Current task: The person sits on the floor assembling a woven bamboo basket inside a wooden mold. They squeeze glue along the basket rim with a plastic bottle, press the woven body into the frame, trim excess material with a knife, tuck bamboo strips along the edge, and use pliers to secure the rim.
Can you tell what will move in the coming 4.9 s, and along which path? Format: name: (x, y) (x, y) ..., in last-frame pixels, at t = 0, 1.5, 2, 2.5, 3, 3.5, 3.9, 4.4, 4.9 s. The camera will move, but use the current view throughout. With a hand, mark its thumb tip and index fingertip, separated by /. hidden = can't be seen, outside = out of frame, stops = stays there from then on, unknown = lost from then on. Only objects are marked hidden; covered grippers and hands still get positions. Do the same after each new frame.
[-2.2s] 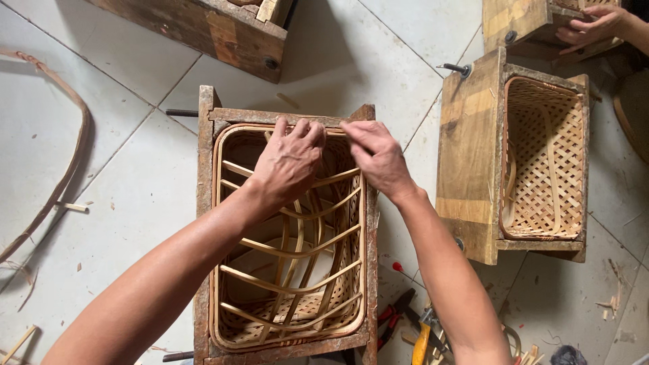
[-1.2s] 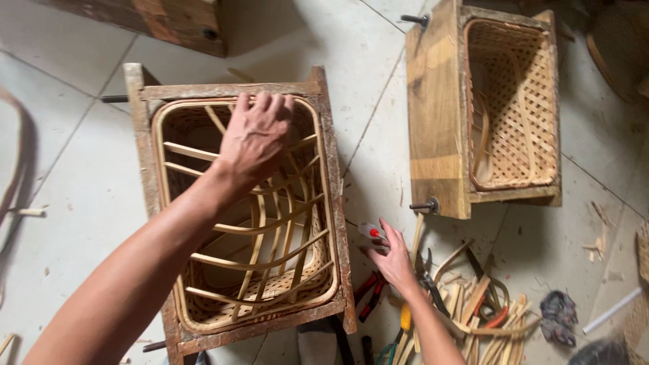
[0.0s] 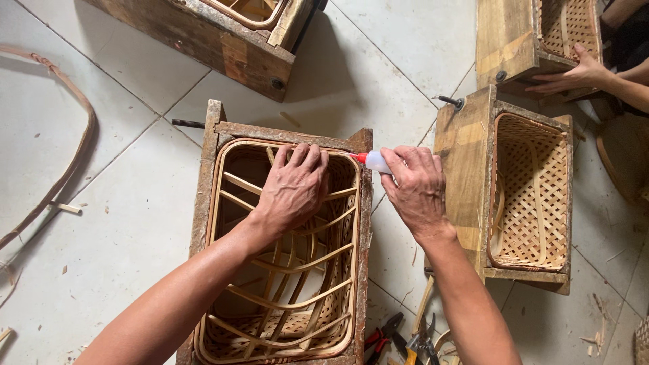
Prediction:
white glue bottle with red cap: (377, 161) (357, 163) (336, 156) (317, 152) (370, 152) (383, 210) (379, 213) hidden hidden
left hand: (323, 175)/(321, 149) (275, 149)/(281, 143) (271, 162)/(280, 145) (224, 154)/(213, 131) (260, 152)/(265, 135) (271, 148)/(281, 140) (277, 151)/(281, 142) (270, 155)/(279, 141) (273, 159)/(281, 142)
right hand: (384, 174)/(385, 149) (364, 177)/(366, 150) (346, 170)/(345, 143) (328, 165)/(327, 137) (363, 164)/(375, 148) (376, 208)/(377, 199) (402, 218)/(409, 212) (306, 148)/(307, 144) (312, 156)/(312, 149)

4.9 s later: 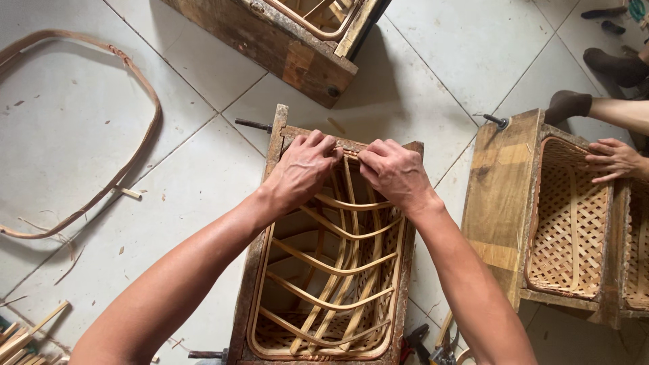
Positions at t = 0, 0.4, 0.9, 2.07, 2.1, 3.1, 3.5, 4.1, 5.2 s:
white glue bottle with red cap: hidden hidden hidden (412, 227) (412, 227) (405, 181) (396, 165) (401, 166) (415, 169)
left hand: (326, 164)/(335, 148) (323, 163)/(332, 149) (323, 165)/(339, 147) (261, 324)/(236, 269) (260, 324)/(236, 270) (335, 168)/(341, 152) (331, 170)/(337, 151) (331, 170)/(339, 150) (320, 168)/(338, 152)
right hand: (364, 164)/(365, 158) (361, 172)/(354, 153) (367, 171)/(359, 155) (412, 240)/(428, 210) (411, 238)/(425, 207) (403, 195)/(411, 169) (402, 177)/(403, 154) (403, 172)/(406, 155) (417, 175)/(422, 158)

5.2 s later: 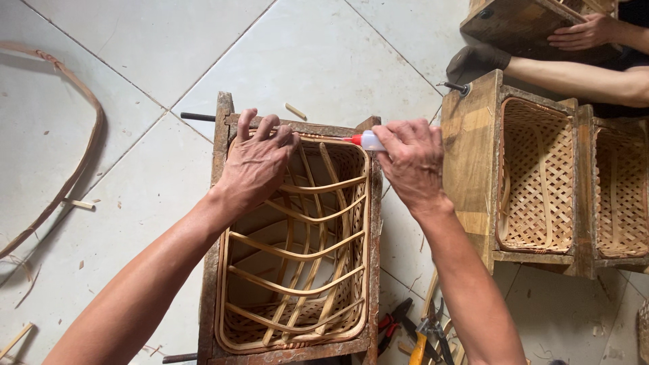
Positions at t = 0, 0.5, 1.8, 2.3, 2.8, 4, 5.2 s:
white glue bottle with red cap: (371, 141) (409, 203) (379, 350) (375, 360) (374, 351) (320, 348) (432, 284)
left hand: (276, 151)/(292, 133) (239, 162)/(251, 143) outside/(240, 349) outside/(220, 349) outside/(225, 340) (245, 358)/(189, 308) (228, 357)/(204, 301)
right hand: (375, 146)/(377, 129) (399, 214)/(404, 204) (383, 354)/(373, 351) outside/(375, 351) (380, 364)/(380, 338) (332, 362)/(323, 333) (418, 285)/(425, 273)

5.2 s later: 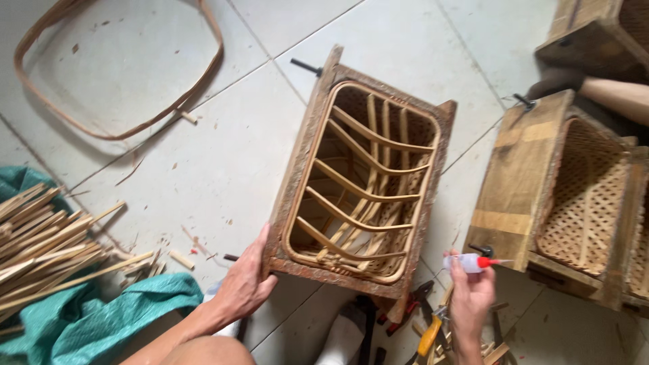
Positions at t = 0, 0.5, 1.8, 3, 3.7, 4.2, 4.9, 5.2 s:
wooden mold with basket braced by bamboo ribs: (360, 182) (342, 186) (336, 23) (385, 30) stops
white glue bottle with red cap: (467, 264) (421, 257) hidden (416, 260) (426, 355) outside (508, 333) (497, 294)
wooden mold with open woven basket: (560, 198) (560, 198) (560, 198) (560, 198) (555, 196) (534, 192) (444, 190) (445, 191)
left hand: (271, 278)/(263, 223) (247, 263)/(246, 214) (286, 108)/(268, 78) (359, 177)/(379, 131) (511, 272)/(527, 242) (464, 232)/(468, 215) (373, 254)/(379, 240) (373, 255)/(370, 232)
right hand: (454, 261)/(462, 254) (415, 251)/(428, 247) (397, 140)/(409, 128) (405, 257)/(435, 248) (419, 353)/(433, 350) outside (503, 329)/(518, 328) (494, 283)/(506, 287)

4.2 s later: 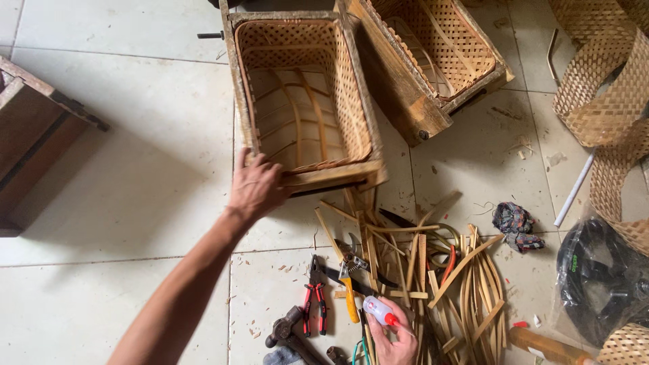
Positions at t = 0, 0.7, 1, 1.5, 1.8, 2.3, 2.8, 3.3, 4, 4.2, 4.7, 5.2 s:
white glue bottle with red cap: (380, 311) (400, 215) (379, 188) stops
wooden mold with open woven basket: (302, 99) (222, 185) (222, 186) (226, 185) (205, 172) (187, 237) (145, 280) (133, 280) (123, 299) (134, 300) (131, 294) (124, 301)
knife with wooden handle: (367, 289) (367, 289) (367, 289) (367, 289) (367, 289) (367, 289) (367, 289) (367, 289) (383, 289) (387, 292) (383, 273) (387, 321)
left hand: (286, 188)/(277, 172) (218, 300)/(218, 279) (217, 301)/(200, 286) (214, 299)/(213, 276) (176, 284)/(166, 275) outside/(151, 342) outside outside outside outside outside outside/(196, 350)
right hand: (370, 317)/(381, 300) (392, 218)/(404, 203) (368, 183)/(381, 175) (311, 278)/(332, 240) (301, 265)/(308, 249) (269, 350)/(279, 320) (282, 351)/(280, 310) (321, 343)/(323, 322) (363, 296)/(366, 287) (403, 290)/(404, 281) (384, 293)/(381, 274) (381, 327)/(373, 299)

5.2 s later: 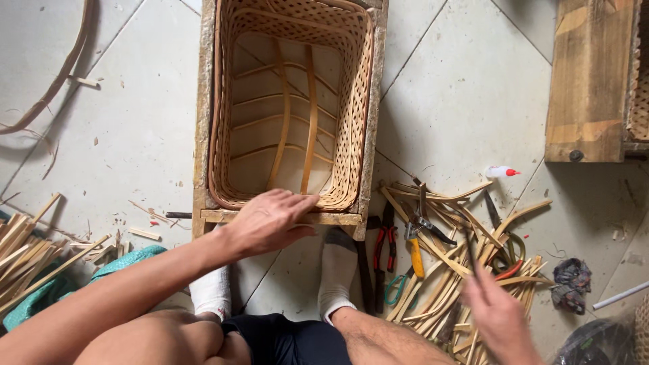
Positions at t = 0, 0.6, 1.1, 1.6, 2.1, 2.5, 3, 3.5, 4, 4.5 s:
wooden mold with open woven basket: (289, 109) (290, 106) (292, 105) (291, 103) (297, 101) (301, 101) (297, 99) (277, 91) (268, 84) (275, 84)
knife with wooden handle: (477, 276) (449, 250) (421, 261) (448, 261) (416, 266) (411, 246) (466, 226) (292, 243) (326, 173) (288, 49)
left hand: (310, 232)/(316, 190) (325, 223)/(335, 200) (317, 222)/(334, 198) (322, 221)/(332, 203) (321, 222)/(327, 203) (322, 223)/(328, 206) (317, 226)/(336, 193) (191, 191)/(192, 166) (221, 187)/(199, 150) (236, 186)/(220, 149)
right hand: (460, 278)/(463, 254) (420, 245)/(386, 214) (405, 251)/(381, 221) (430, 256)/(419, 229) (388, 236)/(378, 221) (390, 233)/(383, 228) (445, 221)/(441, 206) (278, 250)/(274, 216) (306, 182)/(273, 151) (252, 97)/(234, 81)

